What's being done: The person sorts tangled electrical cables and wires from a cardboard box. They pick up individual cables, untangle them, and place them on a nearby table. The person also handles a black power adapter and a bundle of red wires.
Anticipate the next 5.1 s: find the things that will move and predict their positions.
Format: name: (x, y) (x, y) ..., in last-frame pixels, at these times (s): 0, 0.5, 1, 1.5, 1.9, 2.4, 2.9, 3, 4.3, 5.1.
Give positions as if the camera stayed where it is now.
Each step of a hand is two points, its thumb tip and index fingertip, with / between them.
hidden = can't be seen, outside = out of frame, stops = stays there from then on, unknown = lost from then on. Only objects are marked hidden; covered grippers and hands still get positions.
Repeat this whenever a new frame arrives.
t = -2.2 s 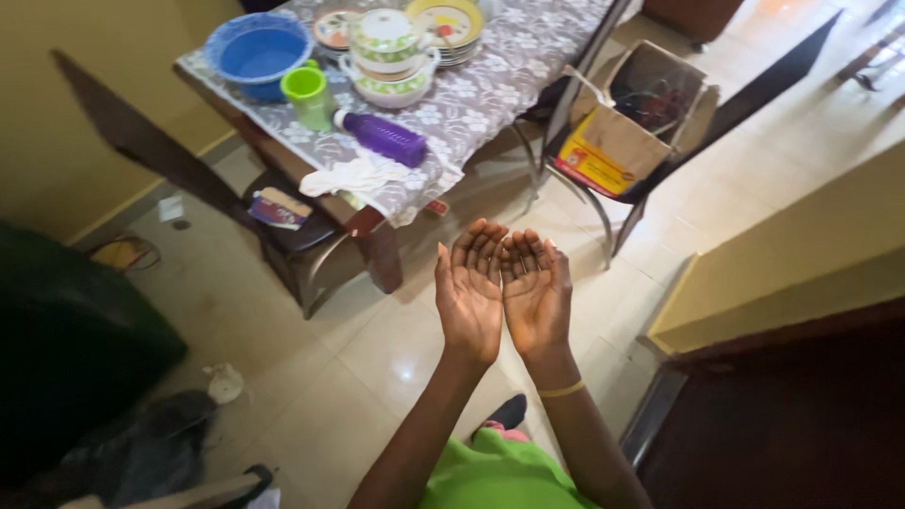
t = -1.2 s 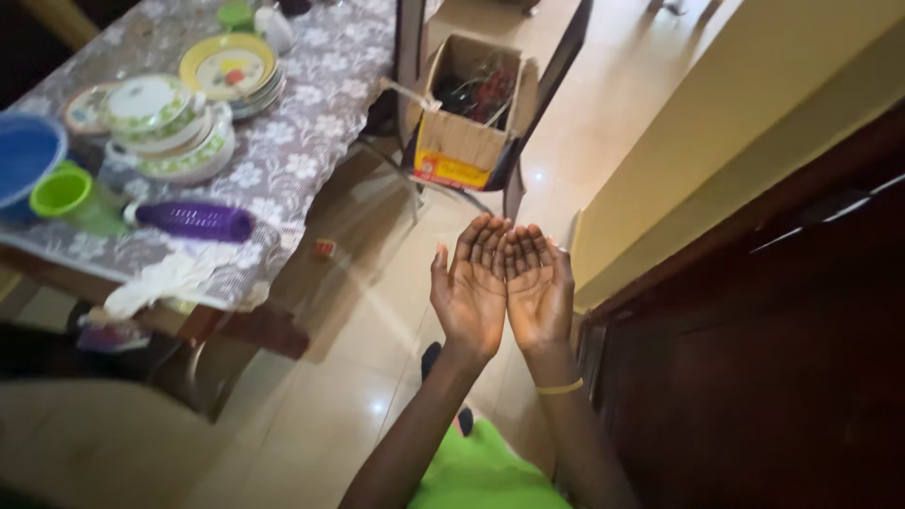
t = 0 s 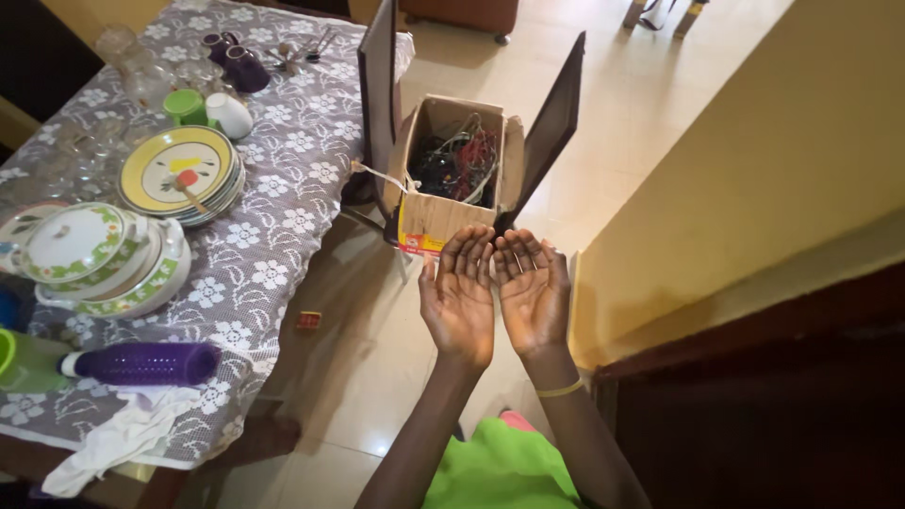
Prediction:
thin black cable: hidden hidden hidden hidden hidden hidden (420, 81) (421, 81) (416, 49) (402, 11)
left hand: (426, 260)/(467, 230) (434, 176)/(469, 151) (449, 107)/(481, 86) (428, 34)/(460, 14) outside outside (427, 73)/(417, 85) (428, 76)/(415, 87) (408, 33)/(420, 43) (426, 30)/(397, 19)
right hand: (550, 244)/(525, 236) (535, 157)/(515, 154) (538, 94)/(522, 93) (519, 26)/(501, 26) outside outside (433, 65)/(430, 69) (433, 77)/(430, 81) (428, 74)/(413, 57) (402, 4)/(398, 9)

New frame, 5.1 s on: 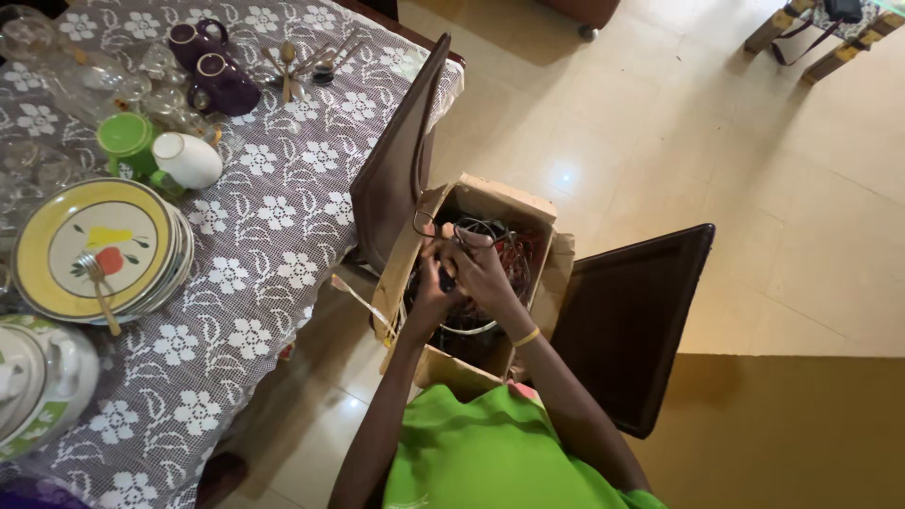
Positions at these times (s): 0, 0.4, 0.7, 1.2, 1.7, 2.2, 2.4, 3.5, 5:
thin black cable: (444, 249) (490, 234) (501, 230) (455, 241) (529, 203) (578, 218) (587, 217) (578, 159) (528, 194)
left hand: (473, 284)/(436, 234) (489, 263)/(483, 241) (457, 241)/(464, 258) (441, 209)/(448, 237) (504, 320)/(488, 256) (485, 297)/(473, 285) (464, 286)/(469, 285) (492, 295)/(479, 278) (441, 232)/(441, 223)
right hand: (448, 246)/(439, 252) (480, 234)/(467, 233) (519, 211)/(499, 212) (480, 256)/(466, 254) (510, 231)/(502, 240) (535, 208)/(543, 260) (557, 208)/(560, 257) (551, 193)/(529, 228) (507, 232)/(498, 226)

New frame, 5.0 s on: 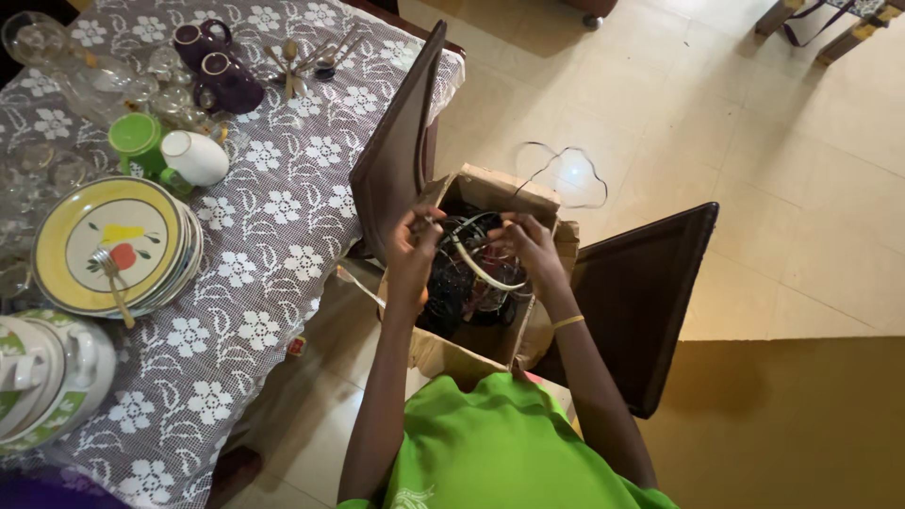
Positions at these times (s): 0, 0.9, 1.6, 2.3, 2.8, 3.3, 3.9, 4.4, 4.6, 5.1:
thin black cable: (530, 184) (478, 155) (438, 232) (455, 213) (465, 204) (461, 206) (457, 222) (477, 229) (440, 230) (342, 207)
coiled grey-white cable: (484, 254) (476, 250) (478, 247) (478, 247) (478, 247) (478, 247) (478, 247) (478, 247) (478, 247) (462, 239)
left hand: (443, 221)/(443, 212) (406, 204)/(411, 188) (374, 191)/(366, 174) (374, 213)/(389, 214) (460, 212)/(460, 201) (439, 209)/(458, 207) (436, 212)/(440, 223) (467, 235)/(474, 244) (416, 209)/(419, 235) (320, 182)/(340, 218)
right hand: (510, 223)/(502, 217) (490, 213)/(484, 208) (457, 276)/(441, 249) (490, 220)/(472, 233) (470, 228)/(454, 210) (467, 250)/(455, 235) (513, 203)/(506, 223) (498, 190)/(482, 190) (495, 200)/(477, 199) (481, 239)/(470, 232)

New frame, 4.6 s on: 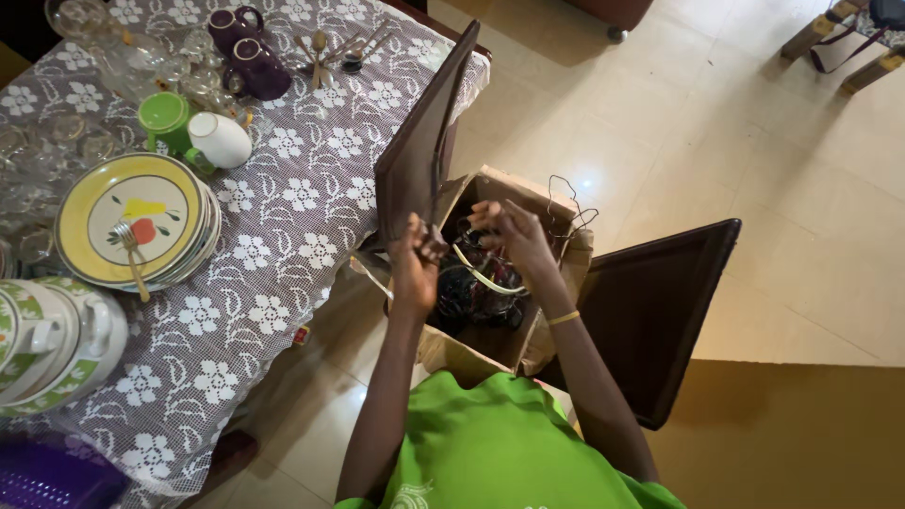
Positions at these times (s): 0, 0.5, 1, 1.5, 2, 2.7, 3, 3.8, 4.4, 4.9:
thin black cable: (438, 240) (343, 214) (450, 249) (398, 228) (347, 228) (452, 242) (425, 236) (374, 267) (374, 265) (392, 263)
coiled grey-white cable: (486, 262) (463, 251) (470, 275) (470, 275) (470, 275) (470, 275) (470, 275) (470, 275) (464, 274) (456, 268)
left hand: (415, 218)/(417, 244) (322, 189)/(340, 225) (460, 271)/(449, 241) (402, 202)/(420, 233) (346, 192)/(379, 222) (467, 276)/(449, 255) (429, 256)/(429, 248) (396, 234)/(410, 265) (393, 235)/(402, 262) (412, 226)/(419, 254)
right hand: (494, 212)/(477, 211) (479, 250)/(468, 243) (450, 232)/(435, 226) (469, 217)/(465, 195) (465, 239)/(443, 258) (448, 220)/(429, 219) (459, 226)/(444, 208) (467, 302)/(452, 291) (527, 218)/(520, 231) (526, 212)/(511, 227)

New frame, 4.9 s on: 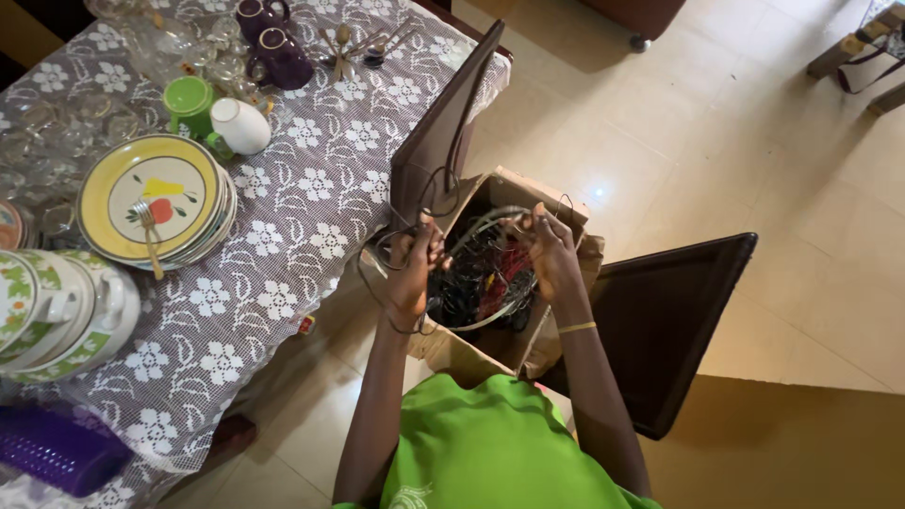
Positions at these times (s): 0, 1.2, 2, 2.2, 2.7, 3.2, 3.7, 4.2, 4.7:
thin black cable: (407, 254) (382, 249) (408, 245) (426, 247) (461, 249) (576, 204) (520, 222) (492, 227) (459, 227)
left hand: (429, 219)/(435, 248) (402, 209)/(412, 242) (427, 205)/(444, 239) (448, 219)/(456, 256) (468, 244)/(465, 280) (434, 238)/(437, 264) (449, 231)/(469, 248) (448, 225)/(467, 238) (437, 217)/(470, 221)
right hand: (543, 212)/(526, 226) (473, 263)/(478, 283) (502, 241)/(473, 271) (485, 252)/(459, 264) (500, 233)/(482, 226) (597, 187)/(610, 178) (537, 201)/(541, 189) (523, 203)/(520, 198) (497, 236)/(496, 249)

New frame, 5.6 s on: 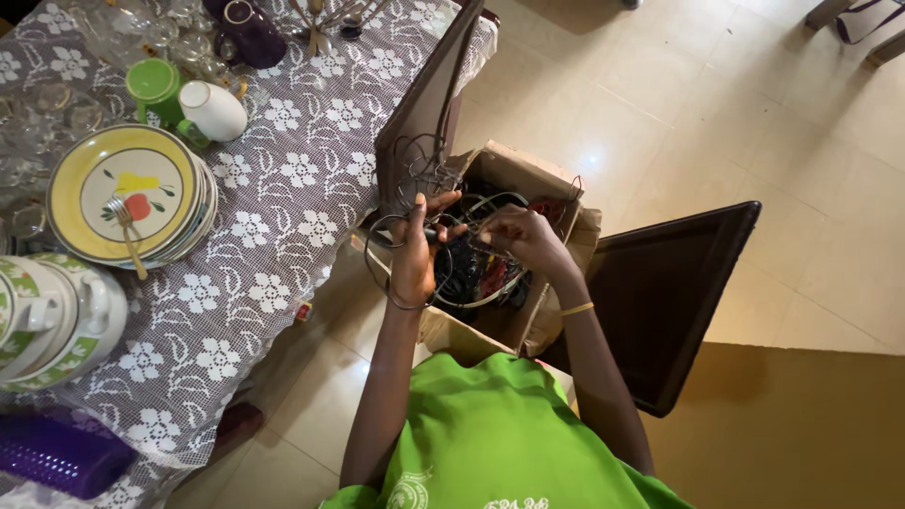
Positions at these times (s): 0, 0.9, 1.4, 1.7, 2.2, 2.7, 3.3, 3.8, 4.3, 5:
thin black cable: (424, 212) (478, 207) (508, 211) (513, 206) (499, 207) (501, 213) (498, 211) (502, 208) (502, 200) (469, 193)
left hand: (419, 197)/(451, 200) (433, 210)/(466, 220) (420, 205)/(452, 218) (428, 204)/(456, 216) (453, 200)/(482, 214) (445, 203)/(473, 217) (430, 203)/(459, 215) (427, 204)/(456, 218) (466, 211)/(493, 235) (441, 197)/(471, 202)
right hand: (488, 237)/(484, 228) (536, 187)/(516, 188) (571, 184)/(555, 185) (573, 179)/(537, 172) (588, 191)/(568, 195) (594, 196)/(575, 204) (589, 193)/(564, 194) (574, 184)/(557, 187) (547, 170)/(526, 177) (473, 217)/(470, 213)

